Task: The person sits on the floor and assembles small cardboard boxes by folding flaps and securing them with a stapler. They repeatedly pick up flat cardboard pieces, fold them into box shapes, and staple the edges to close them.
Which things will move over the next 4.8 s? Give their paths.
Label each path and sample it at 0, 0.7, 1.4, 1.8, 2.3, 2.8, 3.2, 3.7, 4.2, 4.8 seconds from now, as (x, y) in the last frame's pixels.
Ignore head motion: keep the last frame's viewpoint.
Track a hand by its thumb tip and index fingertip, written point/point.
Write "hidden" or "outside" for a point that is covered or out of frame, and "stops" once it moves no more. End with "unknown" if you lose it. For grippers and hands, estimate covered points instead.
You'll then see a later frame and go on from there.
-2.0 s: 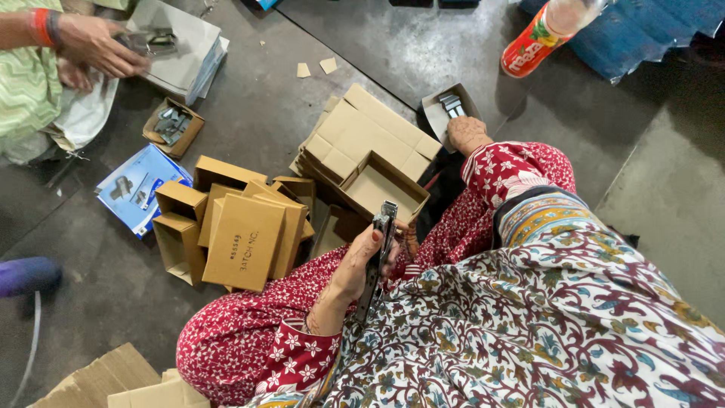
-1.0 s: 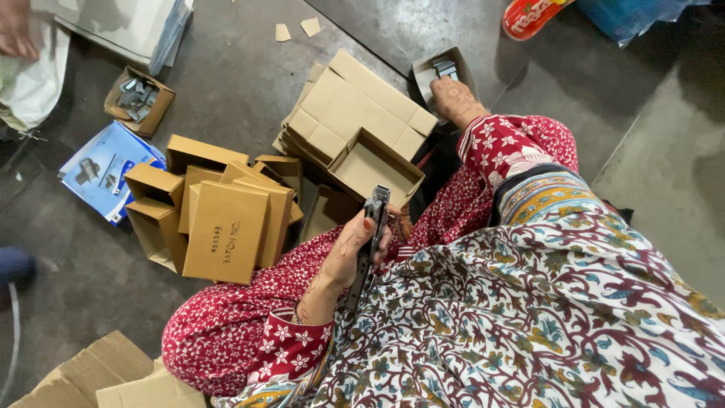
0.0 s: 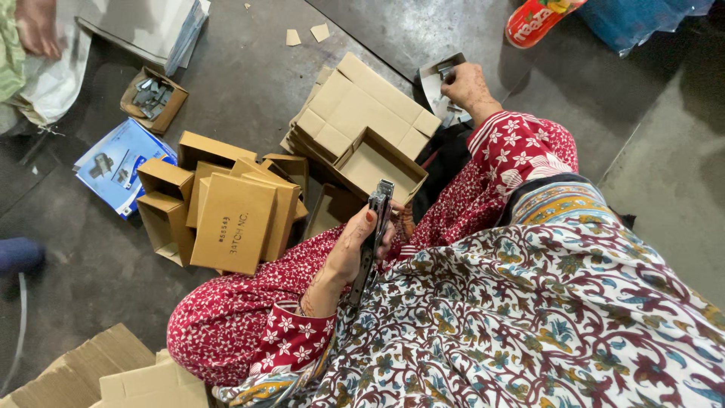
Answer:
metal plier stapler: (373, 236) (387, 244) (404, 237) (419, 226) (413, 228) (408, 236) (421, 240) (440, 257) (372, 273) (472, 285)
strip of staples: (446, 75) (492, 69) (488, 227) (439, 211) hidden hidden hidden hidden hidden hidden
left hand: (369, 210)/(400, 208) (370, 248)/(412, 211) (399, 232)/(414, 186) (424, 211)/(425, 178) (418, 207)/(417, 176) (411, 212)/(405, 173) (422, 222)/(415, 177) (431, 244)/(435, 198) (300, 210)/(358, 236) (484, 344)/(474, 289)
right hand: (432, 81)/(436, 73) (504, 70)/(504, 56) (508, 232)/(519, 210) (448, 222)/(445, 216) (431, 211)/(412, 201) (418, 214)/(406, 190) (435, 208)/(463, 138) (456, 209)/(442, 177) (433, 333)/(408, 324) (481, 233)/(482, 229)

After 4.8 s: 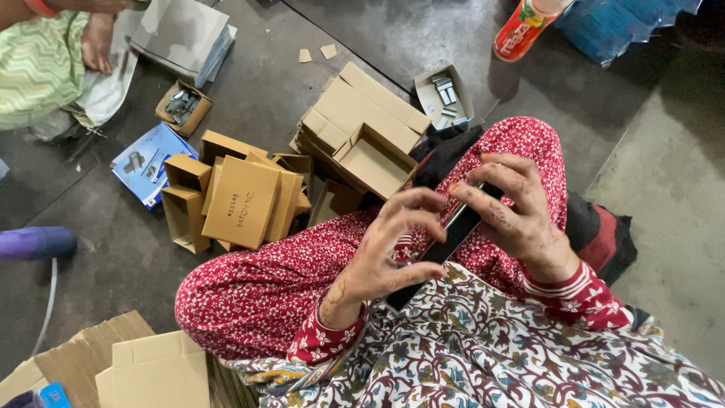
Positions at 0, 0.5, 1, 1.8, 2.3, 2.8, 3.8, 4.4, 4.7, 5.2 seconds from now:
metal plier stapler: (446, 241) (421, 212) (424, 199) (450, 138) (455, 145) (458, 158) (418, 248) (421, 262) (432, 233) (468, 143)
folded brown cardboard box: (376, 162) (376, 162) (376, 162) (375, 163) (384, 158) (392, 177) (366, 191) (380, 203) (361, 185) (330, 164)
left hand: (446, 274)/(441, 232) (405, 242)/(432, 232) (431, 181)/(404, 207) (351, 159)/(329, 143) (358, 167)/(355, 143) (382, 213)/(372, 174) (367, 234)/(368, 194) (376, 246)/(379, 209) (354, 228)/(355, 182) (262, 162)/(291, 141)
right hand: (456, 197)/(451, 186) (454, 215)/(433, 172) (409, 252)/(427, 172) (436, 173)/(429, 152) (441, 184)/(428, 159) (454, 206)/(432, 177) (444, 300)/(405, 266) (417, 305)/(420, 296) (436, 290)/(412, 248) (458, 178)/(441, 152)

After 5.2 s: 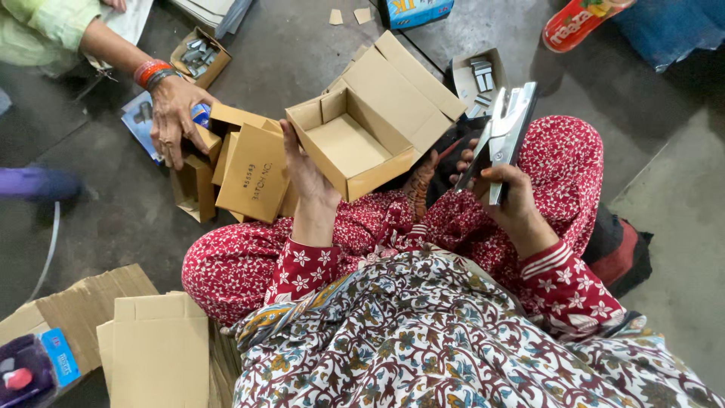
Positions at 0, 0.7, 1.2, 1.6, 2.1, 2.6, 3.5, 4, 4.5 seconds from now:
metal plier stapler: (504, 138) (496, 107) (504, 109) (512, 117) (513, 124) (503, 125) stops
folded brown cardboard box: (350, 139) (344, 84) (265, 66) (251, 63) (251, 63) (251, 63) hidden hidden hidden
brown cardboard box with batch number stamp: (255, 172) (255, 172) (255, 172) (173, 179) (168, 168) stops
open brown cardboard box: hidden (347, 184) (347, 184) (347, 184) (347, 184) (347, 184) (347, 184) (351, 183) (301, 168)
open brown cardboard box: hidden hidden hidden (244, 249) (270, 240) (269, 218) (235, 181) (213, 158) (213, 158)
left hand: (283, 131)/(315, 112) (370, 116)/(357, 66) (283, 53)/(257, 8) (183, 197)/(144, 193) (238, 196)/(199, 201) (249, 225)/(245, 212) (242, 27)/(227, 17) (335, 184)/(326, 171) (273, 156)/(276, 152)
right hand: (488, 174)/(472, 144) (477, 132)/(463, 109) (484, 134)/(470, 111) (499, 138)/(482, 118) (500, 146)/(482, 121) (489, 149)/(471, 126) (481, 156)/(469, 132) (481, 154)/(467, 129) (482, 150)/(466, 127)

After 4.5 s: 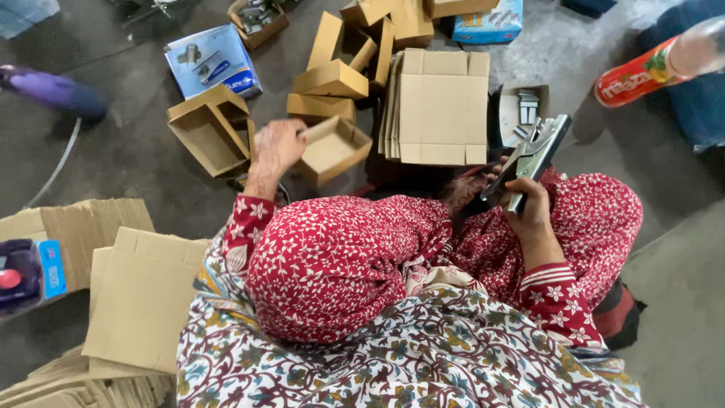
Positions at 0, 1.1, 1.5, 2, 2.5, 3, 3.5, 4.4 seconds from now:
metal plier stapler: (532, 159) (524, 153) (524, 159) (530, 159) (525, 155) (522, 152) (530, 145) (518, 116)
brown cardboard box with batch number stamp: (210, 103) (210, 103) (210, 103) (210, 103) (196, 108) (285, 24) outside hidden
open brown cardboard box: (333, 150) (389, 27) stops
open brown cardboard box: (210, 141) (206, 139) (289, 37) hidden hidden hidden hidden hidden
left hand: (307, 131)/(310, 128) (245, 149)/(234, 142) (312, 95)/(306, 87) outside (222, 115)/(214, 98) (265, 65)/(256, 28) (363, 152)/(372, 96) (420, 133)/(444, 96)
right hand: (510, 180)/(500, 153) (507, 177)/(497, 153) (505, 180)/(494, 152) (507, 180)/(497, 152) (510, 177)/(498, 153) (503, 179)/(493, 152) (500, 172)/(491, 143) (483, 140)/(478, 113)

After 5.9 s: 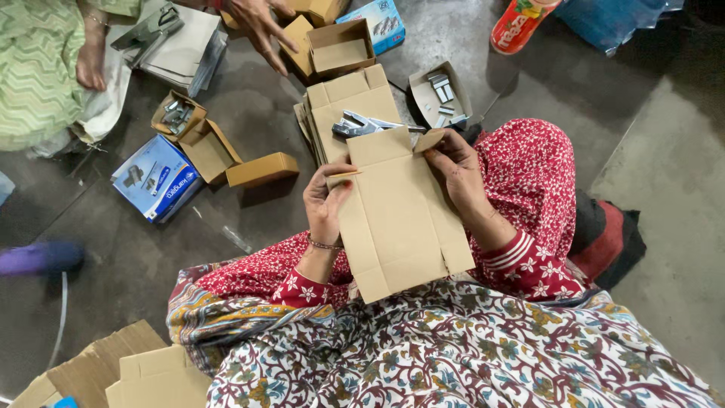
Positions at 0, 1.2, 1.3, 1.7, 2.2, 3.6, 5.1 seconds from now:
metal plier stapler: (368, 126) (368, 126) (368, 126) (370, 131) (417, 222) (408, 252) (366, 134)
creased cardboard box blank: (399, 215) (383, 239) (378, 233) (338, 208) (336, 202) (356, 209) (390, 196)
left hand: (345, 180)/(345, 165) (355, 207)/(381, 174) (345, 199)/(373, 169) (294, 195)/(322, 160) (339, 228)/(340, 185) (373, 240)/(366, 198) (348, 211)/(347, 165)
right hand: (431, 151)/(426, 138) (376, 196)/(378, 181) (381, 178)/(376, 163) (385, 158)/(390, 119) (442, 262)/(409, 251) (438, 306)/(407, 263) (418, 170)/(411, 163)

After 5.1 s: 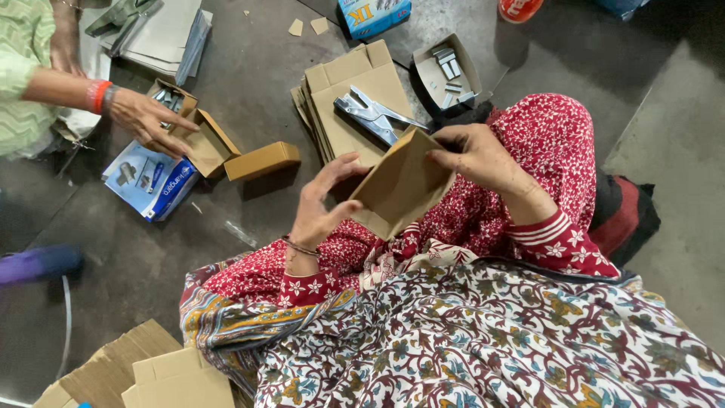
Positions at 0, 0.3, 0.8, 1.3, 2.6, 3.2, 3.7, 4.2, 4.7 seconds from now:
metal plier stapler: (372, 117) (372, 117) (372, 117) (372, 117) (440, 217) (432, 211) (431, 224) (420, 242) (430, 116)
creased cardboard box blank: (402, 184) (404, 215) (389, 211) (399, 224) (361, 200) (369, 203) (371, 208) (376, 207) (296, 198)
left hand: (358, 202)/(356, 154) (376, 204)/(385, 176) (365, 196)/(367, 161) (361, 187)/(399, 168) (352, 211)/(357, 171) (374, 229)/(376, 184) (379, 231)/(382, 185) (386, 234)/(387, 188) (338, 184)/(311, 158)
right hand: (430, 155)/(422, 147) (415, 175)/(395, 177) (402, 200)/(404, 171) (402, 182)/(412, 173) (473, 252)/(428, 241) (462, 248)/(425, 238) (444, 277)/(424, 248) (430, 288)/(429, 281) (419, 172)/(414, 131)

